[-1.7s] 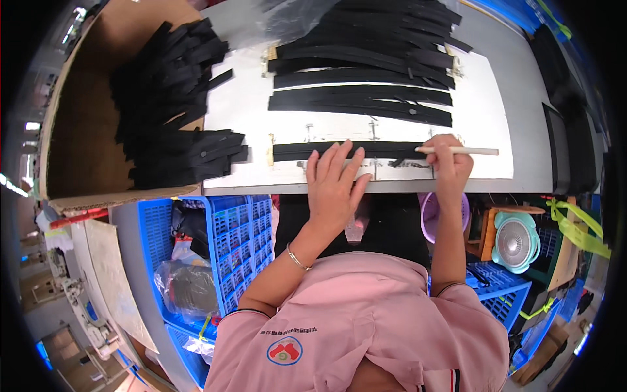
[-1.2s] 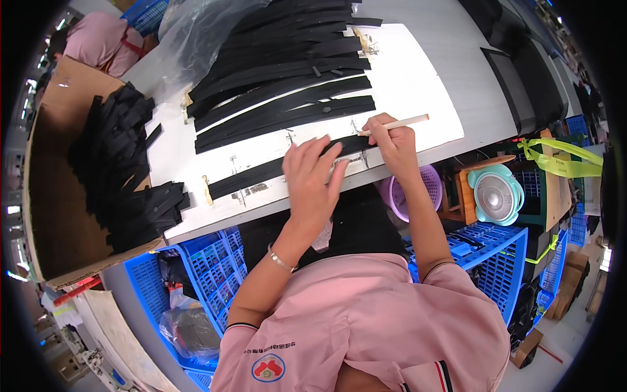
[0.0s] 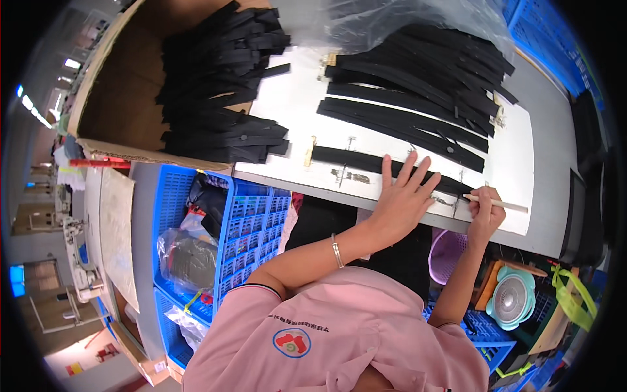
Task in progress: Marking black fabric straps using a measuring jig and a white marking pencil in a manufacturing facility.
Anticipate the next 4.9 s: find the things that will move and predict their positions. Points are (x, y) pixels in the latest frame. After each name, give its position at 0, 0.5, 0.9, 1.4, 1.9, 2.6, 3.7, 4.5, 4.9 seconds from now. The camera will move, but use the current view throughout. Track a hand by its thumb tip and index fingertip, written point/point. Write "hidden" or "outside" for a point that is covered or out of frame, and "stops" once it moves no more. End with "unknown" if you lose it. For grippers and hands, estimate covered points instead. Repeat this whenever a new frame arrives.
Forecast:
white marking pencil: (496, 203) (489, 201) (474, 196) (435, 229) (468, 236) (428, 191) (384, 162) (445, 176) (442, 176)
black zipper strap: (397, 170) (403, 145) stops
black zipper strap: hidden hidden (241, 123) (348, 168) (396, 174) stops
left hand: (431, 201)/(436, 176) (336, 158)/(352, 132) (284, 143)/(289, 128) (418, 202)/(425, 170) (352, 195)/(344, 160) (352, 192)/(338, 157) (357, 192)/(344, 158) (386, 207)/(382, 168) (396, 205)/(394, 176)
right hand: (483, 189)/(472, 195) (479, 183)/(477, 167) (466, 177)/(465, 162) (429, 204)/(437, 187) (469, 213)/(476, 198) (402, 173)/(396, 165) (354, 159)/(353, 163) (424, 163)/(416, 169) (419, 168)/(412, 175)

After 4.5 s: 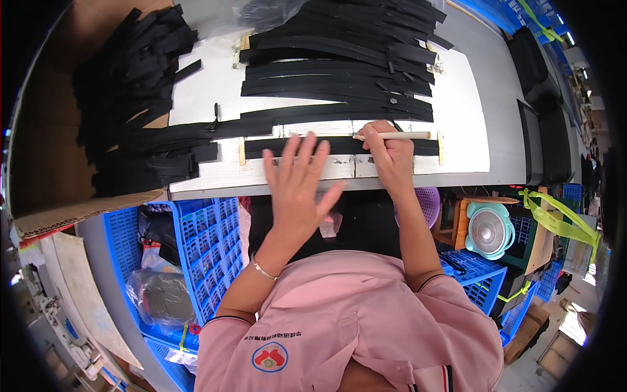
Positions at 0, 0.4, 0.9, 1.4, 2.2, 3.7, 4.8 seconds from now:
white marking pencil: (394, 135) (391, 136) (427, 148) (446, 138) (442, 142) (421, 136) (412, 180)
black zipper strap: (343, 145) (343, 145) (343, 145) (343, 145) (343, 145) (359, 84) hidden
black zipper strap: (191, 132) (191, 132) (191, 132) (191, 132) (191, 132) (298, 146) (340, 146)
left hand: (339, 184)/(324, 144) (349, 179)/(338, 149) (349, 179)/(343, 151) (360, 172)/(357, 148) (397, 152)/(398, 141) (340, 148)/(345, 139) (294, 174)/(286, 148)
right hand: (368, 127)/(360, 135) (364, 134)/(358, 143) (405, 140)/(393, 151) (427, 129)/(415, 136) (419, 133)/(412, 138) (415, 110)/(421, 104) (406, 167)/(416, 155)

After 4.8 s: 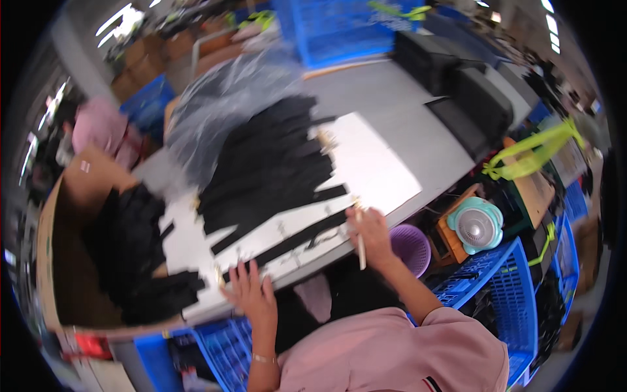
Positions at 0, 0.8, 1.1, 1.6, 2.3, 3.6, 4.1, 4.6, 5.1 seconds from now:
white marking pencil: (361, 240) (374, 237) (320, 237) (272, 240) (269, 244) (315, 220) (315, 223) (362, 194) (360, 199)
left hand: (268, 276)/(254, 261) (261, 276)/(241, 259) stops
right hand: (353, 233)/(352, 220) (364, 222)/(360, 213) (299, 232)/(290, 227) (252, 248)/(251, 248) (251, 256)/(255, 259) (295, 223)/(296, 229) (298, 232)/(301, 238) (343, 198)/(339, 208) (340, 202)/(338, 210)

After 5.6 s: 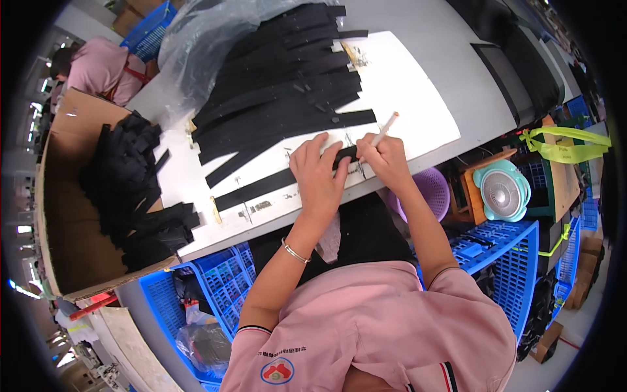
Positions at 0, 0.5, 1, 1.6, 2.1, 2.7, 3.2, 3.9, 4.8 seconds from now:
white marking pencil: (380, 135) (386, 138) (383, 140) (392, 127) (381, 128) (387, 137) (359, 192) (401, 177) (275, 172)
black zipper strap: (294, 175) (269, 91) (265, 87) hidden hidden hidden hidden hidden hidden
pile of black zipper straps: (279, 86) (273, 61) (265, 59) (268, 71) stops
black zipper strap: hidden hidden hidden hidden (150, 220) (214, 199) (260, 188) (299, 173) (296, 176)
left hand: (345, 161)/(338, 143) (302, 86)/(272, 48) (296, 79)/(265, 43) (207, 206)/(198, 181) (171, 210)/(166, 208) (268, 182)/(263, 177) (324, 185)/(308, 159) (267, 217)/(239, 199) (269, 218)/(240, 199)
right hand: (359, 141)/(360, 153) (361, 140)/(357, 150) (361, 140)/(357, 150) (368, 127)/(363, 139) (359, 130)/(356, 138) (362, 127)/(356, 124) (344, 181)/(341, 162) (387, 162)/(385, 145) (250, 181)/(251, 182)

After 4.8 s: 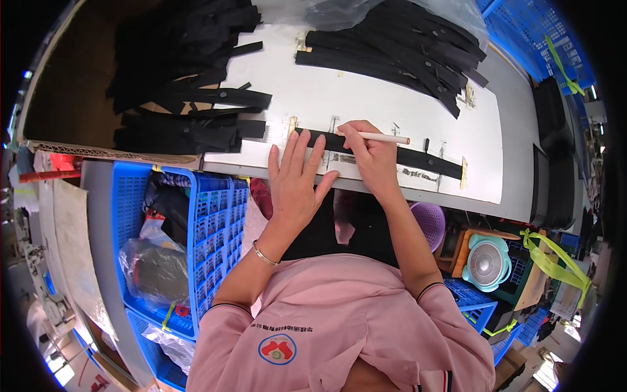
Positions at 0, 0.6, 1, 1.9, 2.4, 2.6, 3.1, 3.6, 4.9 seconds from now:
white marking pencil: (376, 137) (371, 140) (369, 142) (424, 149) (420, 150) (421, 153) (467, 166) (460, 166) (474, 174)
black zipper strap: (382, 152) (382, 152) (382, 152) (382, 152) (382, 152) (382, 152) (382, 152) (382, 152) (387, 112)
left hand: (331, 173)/(321, 138) (332, 173)/(321, 140) (330, 173)/(320, 140) (375, 165)/(378, 145) (378, 159)/(379, 151) (376, 158)/(378, 151) (380, 158)/(383, 151) (424, 167)/(427, 160) (323, 117)/(335, 97)
right hand: (347, 129)/(341, 130) (343, 136)/(338, 139) (342, 142)/(337, 148) (402, 139)/(394, 145) (397, 146)/(392, 153) (401, 149)/(394, 157) (450, 154)/(442, 158) (442, 155)/(438, 160) (458, 159)/(449, 165)

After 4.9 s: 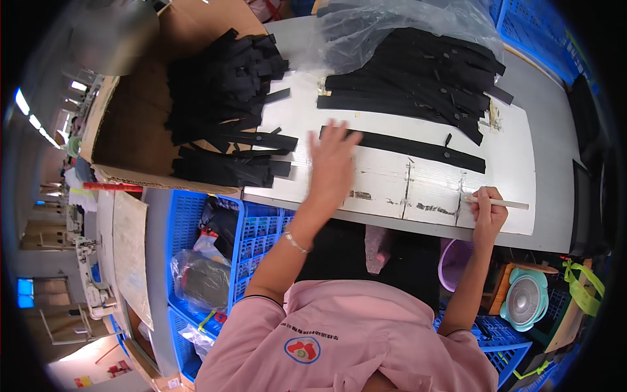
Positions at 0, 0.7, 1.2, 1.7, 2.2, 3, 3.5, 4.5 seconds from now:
white marking pencil: (500, 203) (499, 209) (457, 237) (471, 236) (399, 178) (383, 178) (438, 192) (437, 189)
black zipper strap: hidden (317, 159) (389, 181) (401, 186) stops
left hand: (345, 156)/(354, 137) (363, 171)/(364, 161) (418, 211)/(419, 179) (354, 207)/(338, 173) (358, 208)/(340, 173) (359, 208)/(340, 175) (356, 207)/(339, 176) (398, 215)/(395, 188)
right hand: (482, 188)/(474, 195) (479, 185)/(474, 179) (453, 218)/(462, 200) (469, 217)/(476, 201) (369, 172)/(365, 170) (356, 178)/(356, 181) (409, 180)/(403, 183) (415, 183)/(412, 191)

